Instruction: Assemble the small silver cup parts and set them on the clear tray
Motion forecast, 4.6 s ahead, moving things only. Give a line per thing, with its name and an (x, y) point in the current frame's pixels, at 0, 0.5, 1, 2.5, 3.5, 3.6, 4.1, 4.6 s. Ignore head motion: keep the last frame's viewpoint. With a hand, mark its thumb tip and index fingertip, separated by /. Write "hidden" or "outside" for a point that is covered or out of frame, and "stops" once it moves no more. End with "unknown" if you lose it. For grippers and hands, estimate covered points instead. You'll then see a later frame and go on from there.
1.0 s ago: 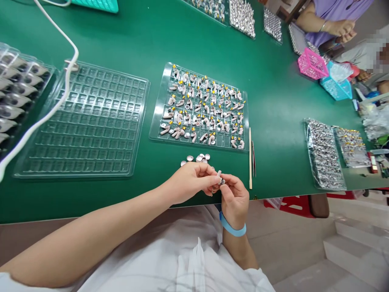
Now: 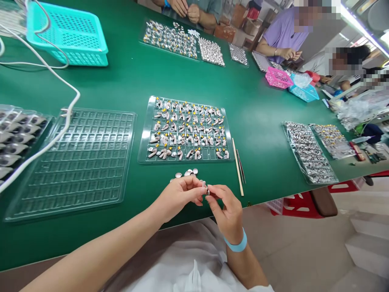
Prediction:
left hand: (210, 190)/(204, 192) (211, 191)/(203, 194) (210, 191)/(207, 192) (210, 193)/(209, 192) (209, 195)/(212, 195) stops
right hand: (212, 198)/(208, 188) (210, 197)/(209, 191) (209, 197)/(209, 190) (211, 199)/(211, 193) (212, 200)/(212, 196) (211, 199)/(211, 195) (212, 197)/(209, 192) (216, 198)/(212, 192)

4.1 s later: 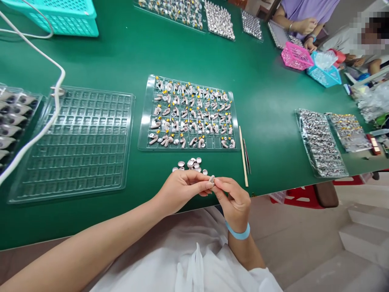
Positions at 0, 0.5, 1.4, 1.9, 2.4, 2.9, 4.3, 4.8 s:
left hand: (216, 185)/(215, 184) (217, 185)/(217, 186) (212, 176)/(212, 185) (216, 191)/(211, 184) (216, 189)/(215, 186) (215, 186)/(215, 184) (212, 188)/(218, 186) (210, 184)/(218, 183)

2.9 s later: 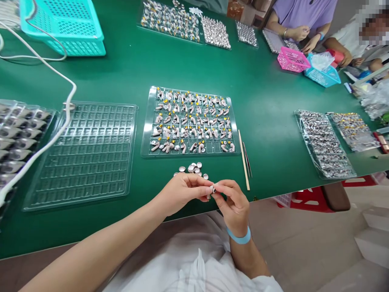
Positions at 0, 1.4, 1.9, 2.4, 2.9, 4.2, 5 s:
left hand: (215, 190)/(215, 188) (212, 192)/(218, 190) (209, 188)/(218, 187) (213, 188)/(215, 189) (214, 188)/(213, 192) (214, 189)/(212, 195) (212, 187)/(208, 196)

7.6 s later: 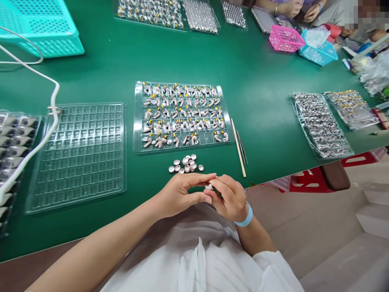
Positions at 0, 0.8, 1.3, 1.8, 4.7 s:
small silver earbud-shaped assembly: (209, 187) (207, 185) (207, 181) (208, 185) (61, 108)
left hand: (210, 199)/(218, 176) (211, 195)/(215, 175) (212, 191)/(214, 173) (210, 190)/(210, 179) (65, 109)/(67, 107)

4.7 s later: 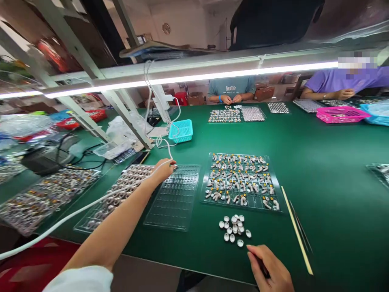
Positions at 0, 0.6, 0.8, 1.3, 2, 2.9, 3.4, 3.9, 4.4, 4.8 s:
small silver earbud-shaped part with yellow tab: (244, 200) (244, 200) (244, 200) (240, 198) (246, 202) (255, 261) (259, 257) (253, 251) (252, 254) (252, 257)
left hand: (177, 167)/(178, 166) (235, 216)/(243, 217) (235, 218)/(243, 219) (234, 216)/(241, 219) (235, 217)/(240, 218) (252, 256)/(254, 259) (251, 256)/(252, 254) (245, 254)/(255, 253) (245, 256)/(249, 259) (245, 259)/(249, 259)

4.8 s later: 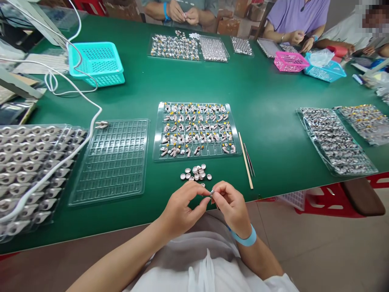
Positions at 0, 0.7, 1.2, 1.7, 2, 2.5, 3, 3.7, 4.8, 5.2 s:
small silver earbud-shaped part with yellow tab: (212, 195) (209, 204) (206, 205) (209, 203) (210, 201) (211, 196) (210, 191) (212, 194) (210, 207) (218, 210)
left hand: (206, 199)/(209, 198) (203, 204)/(207, 208) (202, 200)/(204, 205) (203, 199)/(204, 205) (204, 200)/(206, 204) (207, 199)/(213, 197) (206, 193)/(213, 193) (205, 194)/(210, 196) (204, 198)/(205, 204) (173, 189)/(176, 192)
right hand: (216, 193)/(215, 198) (213, 202)/(214, 207) (210, 205)/(212, 211) (213, 202)/(215, 208) (213, 200)/(216, 207) (215, 199)/(214, 203) (214, 196)/(212, 196) (216, 194)/(216, 199) (213, 207)/(215, 210) (220, 206)/(223, 212)

